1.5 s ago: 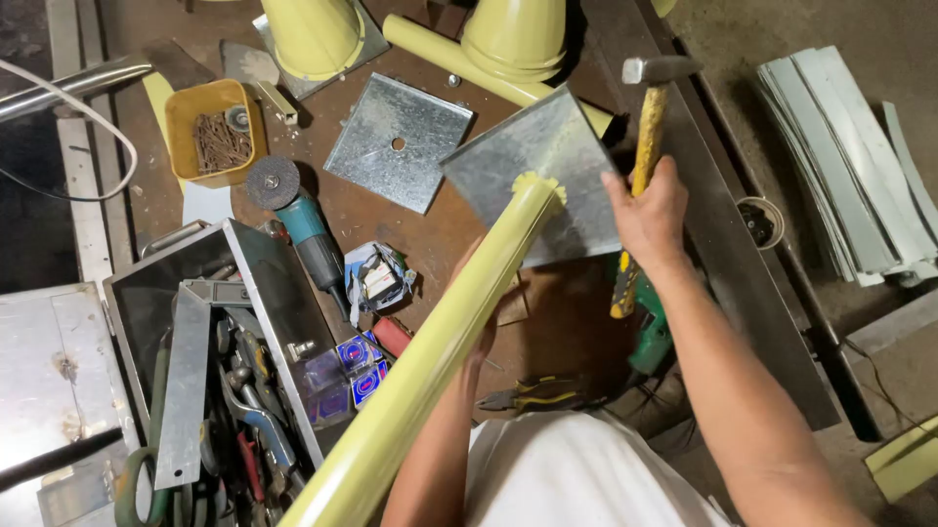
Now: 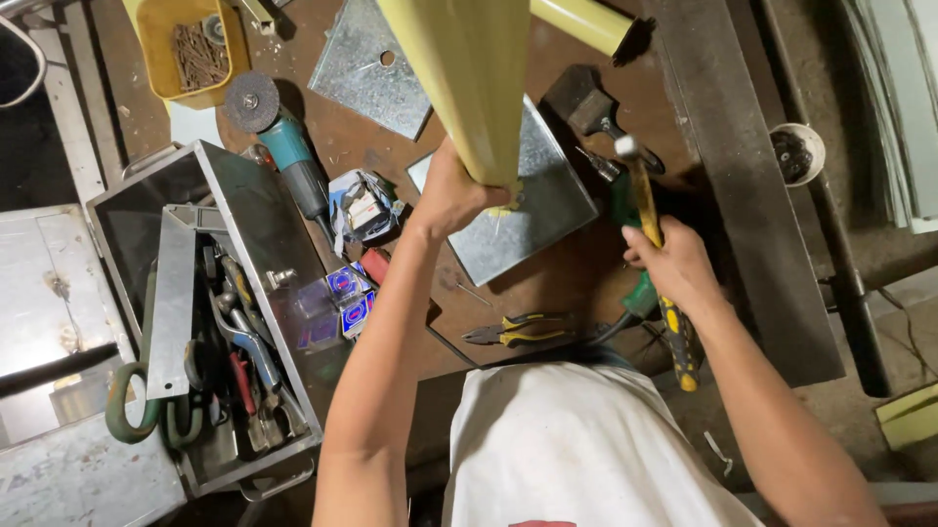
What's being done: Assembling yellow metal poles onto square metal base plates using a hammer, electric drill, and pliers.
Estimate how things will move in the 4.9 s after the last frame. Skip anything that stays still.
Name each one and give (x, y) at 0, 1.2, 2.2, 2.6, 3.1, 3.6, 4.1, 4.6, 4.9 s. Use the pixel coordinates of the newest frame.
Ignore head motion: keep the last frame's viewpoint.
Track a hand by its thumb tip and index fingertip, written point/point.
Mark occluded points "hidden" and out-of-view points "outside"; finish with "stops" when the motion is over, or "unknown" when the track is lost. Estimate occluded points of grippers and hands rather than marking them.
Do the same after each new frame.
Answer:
yellow metal pole with square base plate: (481, 124) (479, 135) (474, 156) stops
yellow-handled hammer: (654, 242) (637, 300) (610, 303) (588, 285) (589, 279) (589, 280) (580, 280) (542, 279) (540, 267)
steel nail punch: (472, 293) (472, 293) (485, 276) (488, 272) (477, 229) (482, 231) (486, 233) (480, 228) (476, 224)
left hand: (512, 194)/(496, 133) (496, 201)/(500, 150) (467, 317)/(466, 312) (485, 275)/(489, 261) (481, 231)/(478, 226) (483, 233)/(479, 226) (489, 235)/(484, 230) (491, 240)/(490, 235) (491, 244)/(489, 236)
right hand: (628, 231)/(637, 237) (628, 314)/(644, 303) (606, 322)/(619, 303) (576, 297)/(587, 279) (582, 292)/(593, 276) (584, 297)/(595, 283) (568, 298)/(577, 282) (544, 295)/(539, 257) (544, 287)/(539, 247)

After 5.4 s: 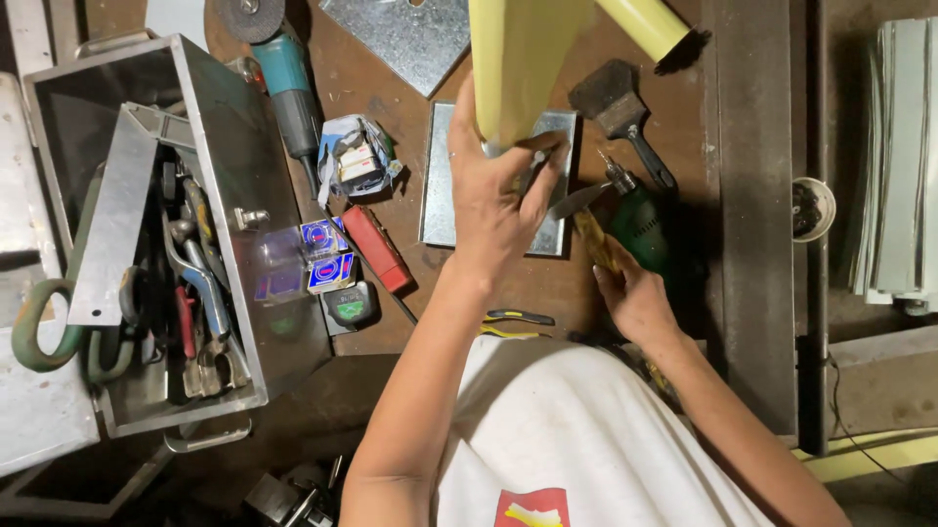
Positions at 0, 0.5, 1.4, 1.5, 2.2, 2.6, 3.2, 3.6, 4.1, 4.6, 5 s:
yellow-handled hammer: (598, 246) (581, 277) (599, 263) (599, 263) (599, 264) (597, 264) (563, 234) (579, 254) (559, 305) (444, 272) (444, 272)
green electric drill: (642, 231) (642, 231) (642, 231) (642, 231) (642, 231) (642, 231) (642, 231) (642, 231) (642, 231) (642, 231) (633, 268)
steel nail punch: (536, 158) (520, 143) (503, 188) (502, 188) (505, 190) (505, 190) hidden hidden hidden hidden hidden
left hand: (559, 159)/(556, 140) (530, 157)/(534, 138) (508, 192)/(506, 184) (507, 192)/(504, 185) (507, 193)/(505, 185) (508, 193)/(505, 186) (508, 201)/(508, 193) (511, 201)/(511, 194) (462, 231)/(456, 221) (374, 257)/(364, 254) (432, 276)/(407, 267)
right hand: (600, 271)/(609, 238) (581, 289)/(579, 256) (592, 279)/(598, 244) (592, 280)/(599, 245) (592, 284)/(598, 247) (590, 283)/(596, 246) (568, 259)/(568, 220) (578, 270)/(588, 234) (558, 315)/(553, 274) (620, 291)/(629, 271) (645, 288)/(667, 288)

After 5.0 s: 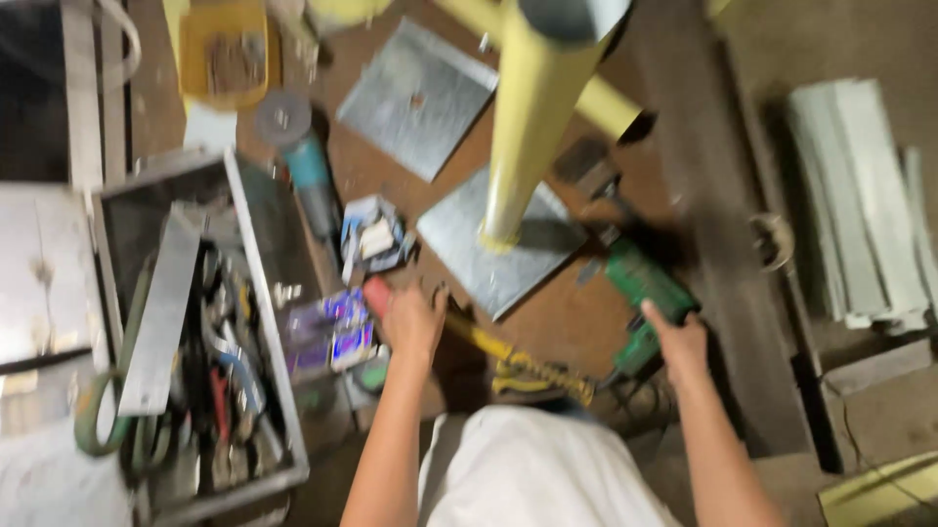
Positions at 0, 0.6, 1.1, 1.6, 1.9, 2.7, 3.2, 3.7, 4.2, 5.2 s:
yellow metal pole with square base plate: (528, 139) (467, 276) (517, 124) (576, 118) (581, 118) (574, 119) (574, 123) (574, 129) stops
green electric drill: (645, 287) (627, 366) (559, 215) (537, 186) (533, 186) (537, 190) (546, 190) (523, 184) (517, 182) (521, 194)
left hand: (444, 291)/(418, 281) (474, 321)/(458, 285) (505, 185)/(481, 130) (561, 156)/(535, 107) (566, 158)/(535, 104) (572, 160)/(529, 98) (574, 166)/(526, 99) (560, 159)/(530, 120) stops
right hand: (648, 307)/(667, 308) (646, 377)/(643, 375) (574, 248)/(607, 212) (555, 217)/(585, 190) (554, 218)/(586, 189) (554, 221)/(590, 198) (563, 224)/(599, 212) (547, 219)/(560, 196) (548, 218)/(556, 192) (551, 232)/(577, 200)

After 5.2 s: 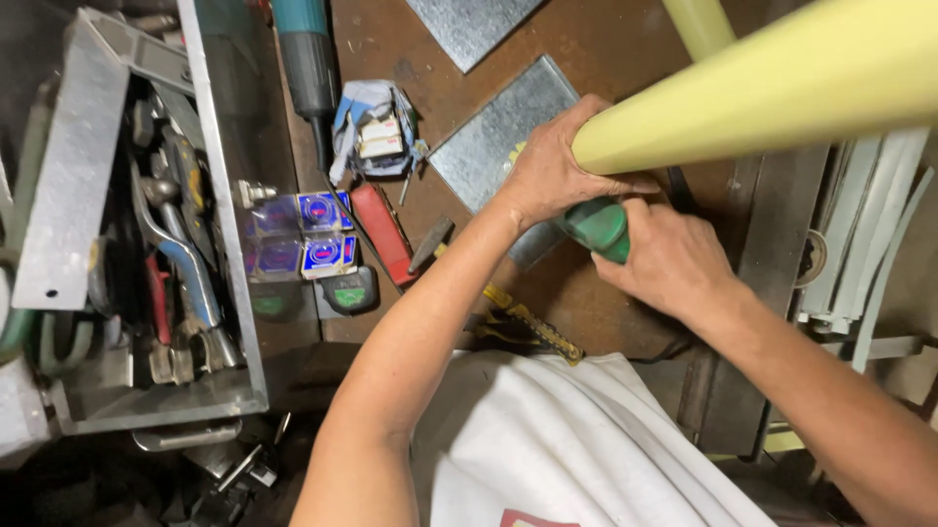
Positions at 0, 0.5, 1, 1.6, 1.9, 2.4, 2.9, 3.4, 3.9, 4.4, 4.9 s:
yellow metal pole with square base plate: (630, 135) (651, 142) (656, 108) (643, 105) (652, 125) (645, 119) (642, 117) (625, 112) (626, 129) stops
green electric drill: (601, 225) (660, 253) (633, 241) (641, 225) (642, 217) (635, 209) (635, 208) (629, 197) (634, 204) (630, 211) (637, 199)
left hand: (648, 190)/(621, 126) (651, 185)/(625, 123) (644, 158)/(608, 109) (646, 151)/(592, 111) (630, 171)/(608, 119) (629, 170)/(601, 113) (629, 170)/(598, 109) (643, 157)/(596, 105) (649, 177)/(590, 130) (644, 183)/(589, 138) (644, 176)/(593, 129)
right hand: (600, 258)/(635, 226) (656, 284)/(699, 233) (627, 274)/(673, 226) (634, 259)/(680, 216) (636, 252)/(671, 216) (627, 244)/(649, 211) (627, 235)/(662, 192) (621, 232)/(638, 207) (621, 228)/(631, 177) (621, 233)/(633, 178) (626, 220)/(646, 184)

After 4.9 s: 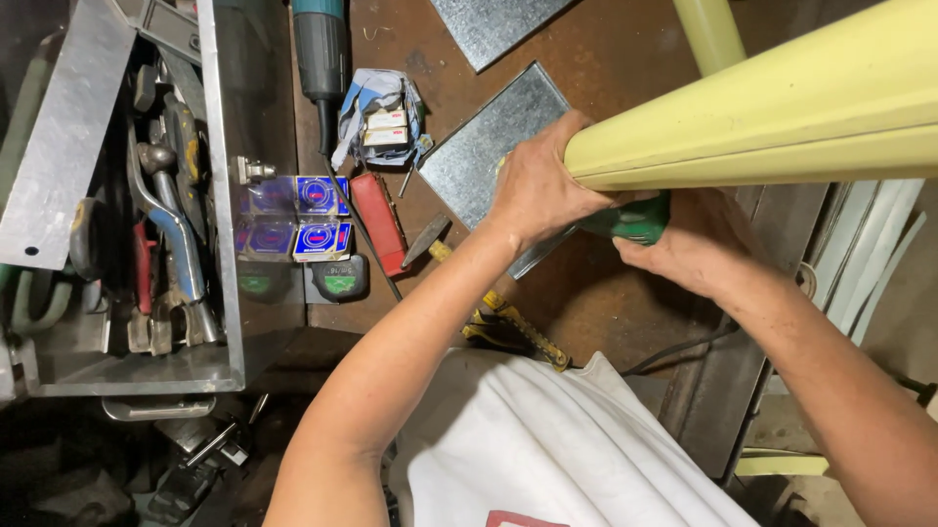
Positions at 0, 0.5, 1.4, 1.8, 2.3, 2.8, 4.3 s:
yellow metal pole with square base plate: (623, 149) (628, 146) (609, 94) (661, 118) (604, 122) (604, 122) (598, 181)
green electric drill: (630, 217) (619, 228) (647, 272) (641, 262) (656, 265) (649, 263) (605, 240)
left hand: (639, 194)/(593, 144) (634, 188)/(597, 140) (674, 122)/(596, 70) (656, 175)/(652, 115) (490, 309)/(487, 277) (497, 279)/(471, 241) (545, 214)/(551, 167)
right hand: (617, 236)/(640, 203) (614, 254)/(630, 203) (639, 306)/(696, 268) (633, 294)/(676, 251) (653, 299)/(693, 255) (646, 297)/(691, 249) (604, 278)/(632, 229)

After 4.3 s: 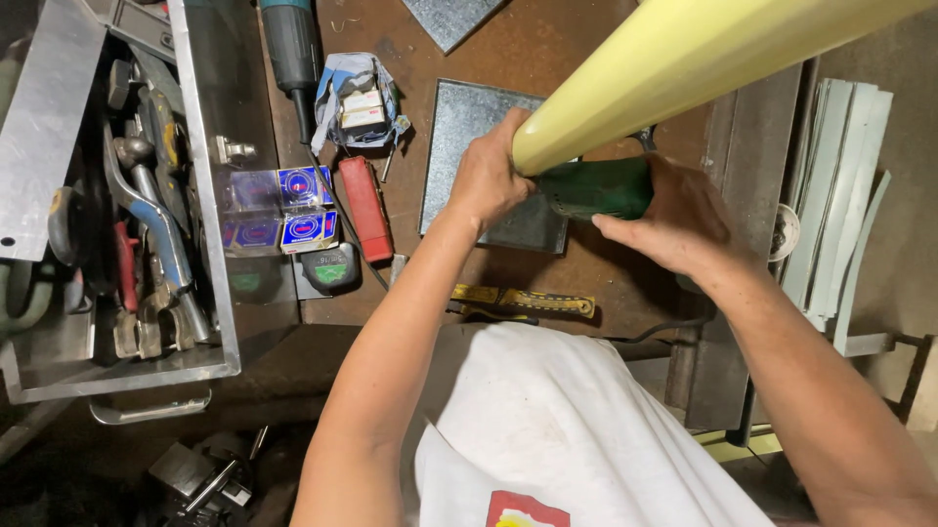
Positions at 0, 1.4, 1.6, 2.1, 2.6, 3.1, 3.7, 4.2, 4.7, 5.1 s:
yellow metal pole with square base plate: (579, 120) (578, 124) (579, 128) (580, 121) (582, 99) stops
green electric drill: (595, 189) (593, 182) (592, 188) (599, 181) (633, 194) (610, 186) (610, 181) (613, 181) (617, 179) (610, 175)
left hand: (533, 174)/(533, 124) (535, 173)/(537, 119) (537, 174)/(537, 120) (533, 181)/(535, 123) (533, 172)/(529, 126) (550, 173)/(535, 120) stops
right hand: (598, 225)/(621, 174) (596, 205)/(597, 128) (595, 207)/(597, 153) (598, 222)/(609, 170) (634, 229)/(677, 179) (613, 220)/(652, 180) (613, 216)/(650, 174) (612, 215)/(636, 174) stops

